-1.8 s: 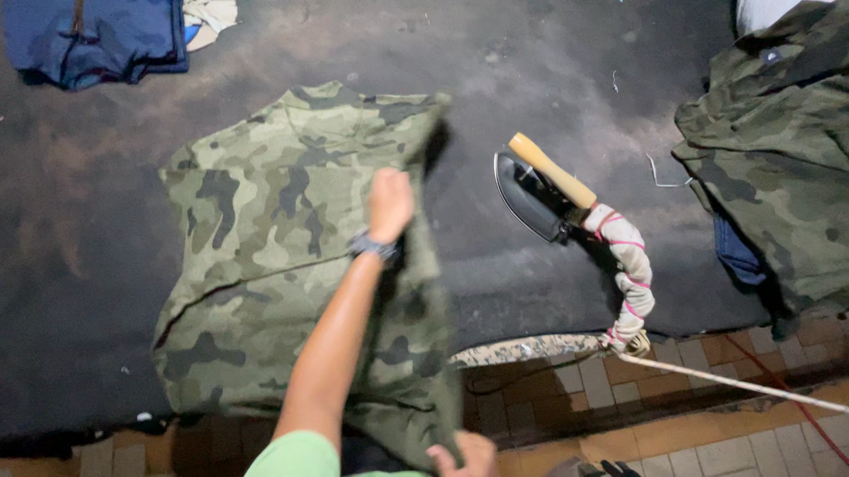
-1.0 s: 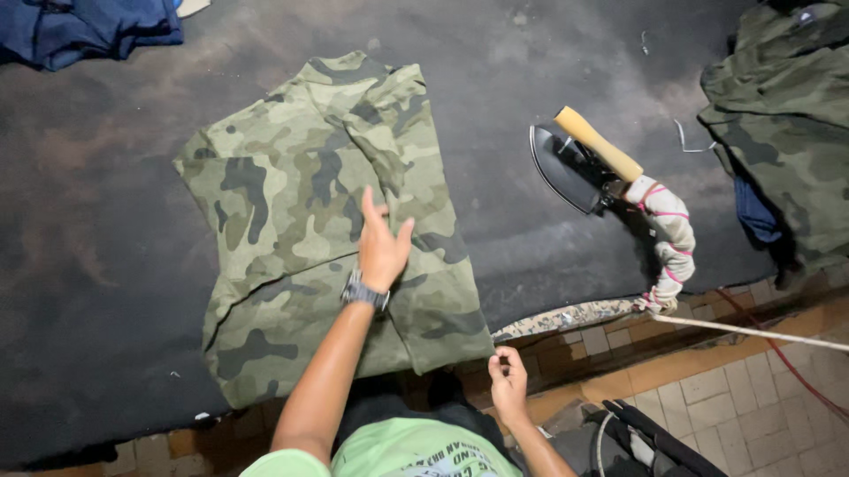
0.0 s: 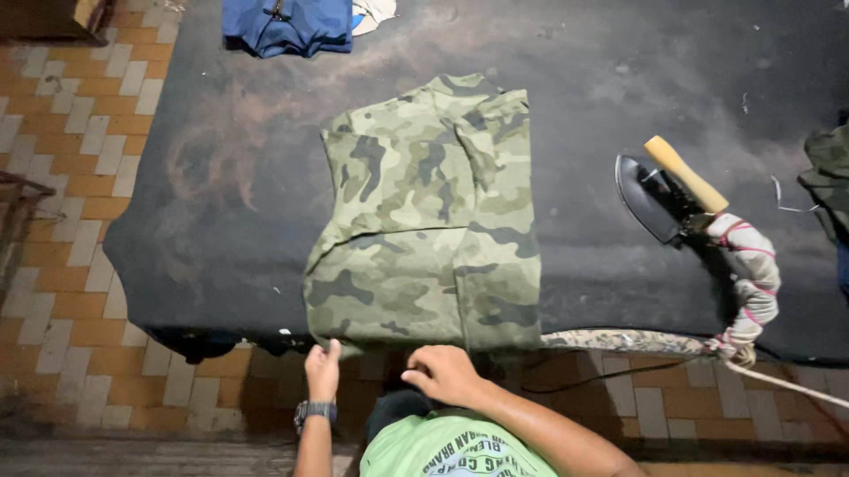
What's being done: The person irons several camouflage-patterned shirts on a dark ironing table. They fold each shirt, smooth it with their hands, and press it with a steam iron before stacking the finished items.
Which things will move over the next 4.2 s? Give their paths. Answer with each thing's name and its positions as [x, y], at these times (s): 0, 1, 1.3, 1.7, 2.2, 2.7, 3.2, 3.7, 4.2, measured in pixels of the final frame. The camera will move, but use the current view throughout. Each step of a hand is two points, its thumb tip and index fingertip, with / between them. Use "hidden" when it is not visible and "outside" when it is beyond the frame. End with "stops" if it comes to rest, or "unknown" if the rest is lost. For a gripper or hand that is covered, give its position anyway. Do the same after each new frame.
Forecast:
green camouflage shirt: [424, 215] [459, 210] [464, 197] [464, 239] [478, 224] [470, 236] [467, 227] [455, 217] [445, 251]
left hand: [338, 335]/[338, 348] [462, 158]/[454, 151] [438, 180]/[426, 155] [423, 280]/[410, 254] [419, 171]/[405, 168] [413, 118]/[409, 123] [460, 147]/[458, 124] [390, 359]/[376, 349] [387, 386]/[387, 394]
right hand: [406, 381]/[413, 368] [479, 344]/[475, 349] [486, 327]/[498, 324] [489, 317]/[498, 302] [527, 144]/[535, 150] [525, 119]/[532, 118] [475, 134]/[484, 116] [520, 381]/[530, 372] [502, 401]/[501, 388]

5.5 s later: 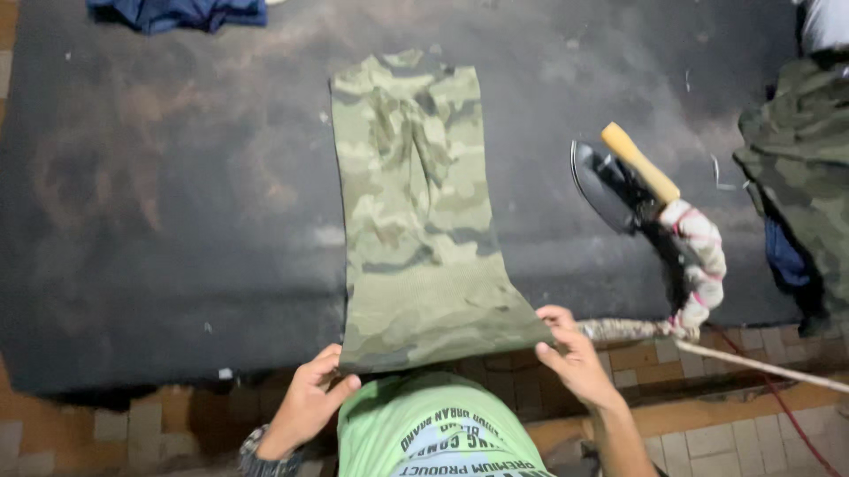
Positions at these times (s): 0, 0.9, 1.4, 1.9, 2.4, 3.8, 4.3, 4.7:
green camouflage shirt: [418, 219] [431, 197] [409, 163] [407, 174] [419, 207] [417, 193] [411, 209] [416, 225]
steam iron with wooden handle: [621, 179] [621, 179] [621, 179] [621, 179] [621, 179] [602, 200] [405, 153] [362, 196]
left hand: [360, 376]/[367, 366] [356, 136]/[344, 128] [352, 213]/[346, 219] [353, 234]/[348, 235] [369, 273]/[353, 268] [365, 267]/[355, 270] [372, 275]/[377, 280] [370, 289]/[376, 295]
right hand: [538, 348]/[529, 337] [472, 119]/[478, 115] [486, 195]/[486, 201] [476, 209]/[489, 214] [491, 241]/[507, 230] [620, 203]/[641, 200] [413, 160]/[427, 132] [379, 207]/[384, 176]

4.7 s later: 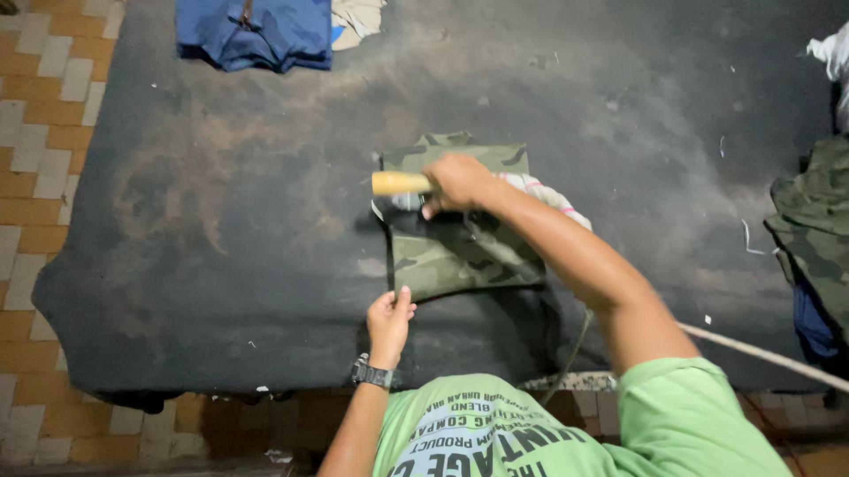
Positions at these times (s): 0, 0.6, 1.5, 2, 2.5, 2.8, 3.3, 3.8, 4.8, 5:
green camouflage shirt: [458, 238] [472, 228] [470, 225] [486, 147] [458, 204] [453, 205] [455, 205] [448, 197] [469, 196] [469, 206]
steam iron with wooden handle: [418, 205] [520, 165] [649, 186] [649, 186] [649, 186] [649, 186] [649, 186] [649, 186] [593, 162] [552, 144]
left hand: [407, 292]/[411, 299] [371, 302]/[362, 295] [407, 198]/[380, 189] [410, 143]/[400, 126] [385, 270]/[393, 256] [398, 248]/[384, 247] [406, 264]/[380, 254] [473, 256]/[478, 238] [500, 261]/[503, 251] [503, 267]/[507, 255]
right hand: [428, 217]/[435, 190] [506, 170]/[527, 148] [572, 189]/[600, 165] [568, 141]/[575, 130] [535, 267]/[531, 253] [519, 235]/[529, 232] [511, 245]/[518, 228] [485, 277]/[489, 236] [592, 158]/[611, 138] [550, 149]/[557, 122]

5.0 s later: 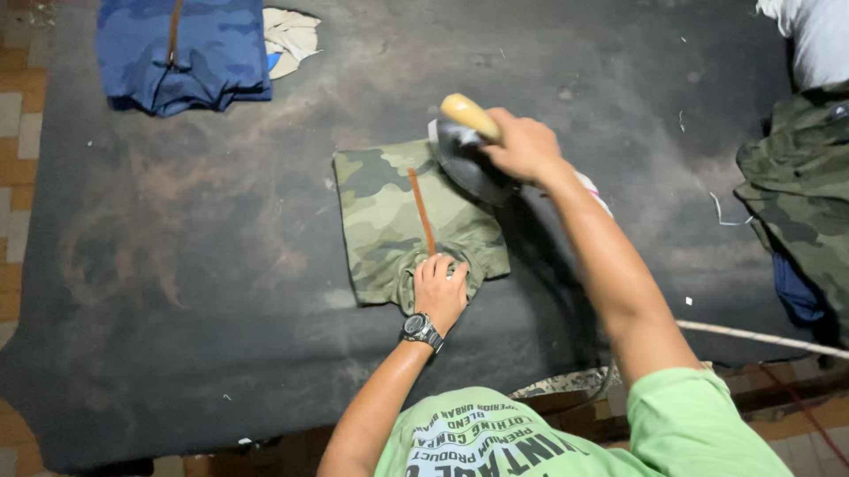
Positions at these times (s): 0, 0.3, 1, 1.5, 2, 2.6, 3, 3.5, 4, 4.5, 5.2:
green camouflage shirt: [418, 223] [412, 225] [390, 221] [390, 225] [389, 222] [410, 215] [405, 225] [405, 225] [399, 216] [329, 221] [186, 3]
steam iron with wooden handle: [475, 152] [443, 162] [418, 213] [334, 155] [449, 246] [505, 204] [420, 280] [535, 209] [583, 205] stops
left hand: [463, 279]/[465, 266] [454, 267]/[449, 257] [356, 280]/[347, 283] [349, 295]/[339, 288] [346, 298]/[332, 293] [405, 303]/[408, 293] [394, 328]/[394, 322] [337, 323]/[319, 312] [349, 231]/[331, 233] [252, 159]/[255, 173] outside
right hand: [487, 151]/[489, 122] [441, 165]/[450, 137] [439, 206]/[452, 191] [341, 162]/[348, 135] [464, 259]/[468, 233] [518, 193]/[525, 182] [434, 288]/[422, 271] [544, 200]/[550, 180] [452, 223]/[476, 203] [364, 157]/[370, 158] [237, 11]/outside

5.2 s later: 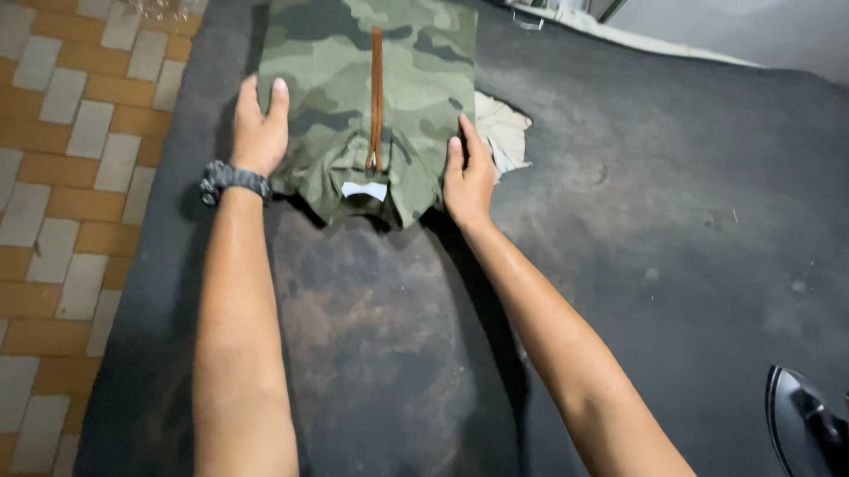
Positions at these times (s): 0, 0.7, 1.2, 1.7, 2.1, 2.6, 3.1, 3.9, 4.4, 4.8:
green camouflage shirt: [369, 106] [372, 158] stops
green camouflage shirt: outside outside outside outside outside outside [619, 434] [609, 396] outside outside
left hand: [279, 90]/[266, 80] [569, 475]/[558, 423] [560, 476]/[555, 430] [553, 473]/[547, 440] [553, 464]/[551, 434] outside [604, 372]/[577, 335] [514, 344]/[493, 336] outside outside
right hand: [456, 146]/[463, 125] outside outside outside outside outside outside/[751, 472] outside outside outside

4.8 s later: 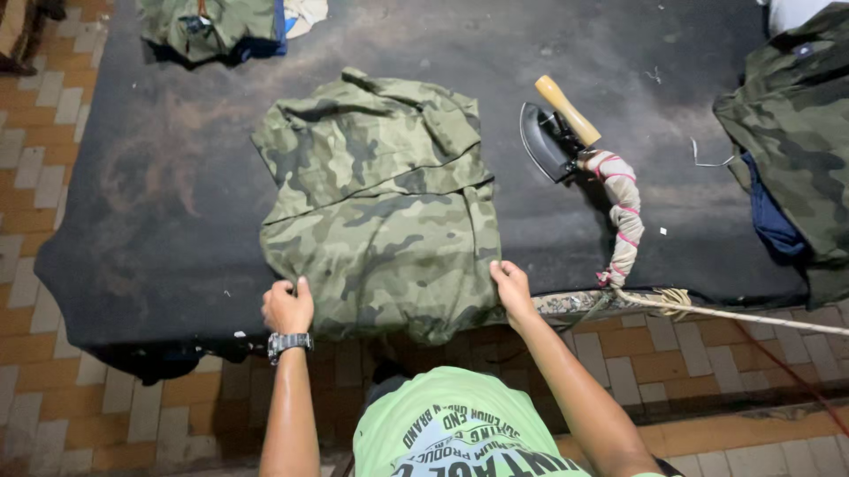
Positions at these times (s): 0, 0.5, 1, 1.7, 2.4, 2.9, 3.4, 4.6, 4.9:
green camouflage shirt: [381, 212] [393, 198] [370, 173] [371, 108] [374, 109] [379, 104] [361, 95] [365, 151] [355, 138]
left hand: [303, 281]/[287, 286] [277, 271]/[261, 274] [334, 114]/[323, 108] [350, 96]/[340, 104] [340, 111]/[329, 117] [349, 124]/[342, 125] [254, 122]/[247, 124] [277, 191]/[251, 178] [276, 187]/[255, 170]
right hand: [493, 263]/[489, 266] [539, 287]/[546, 289] [453, 129]/[455, 127] [446, 97]/[451, 100] [432, 101]/[447, 105] [462, 109]/[474, 108] [479, 136]/[495, 135] [507, 132]/[503, 132] [455, 203]/[461, 183]

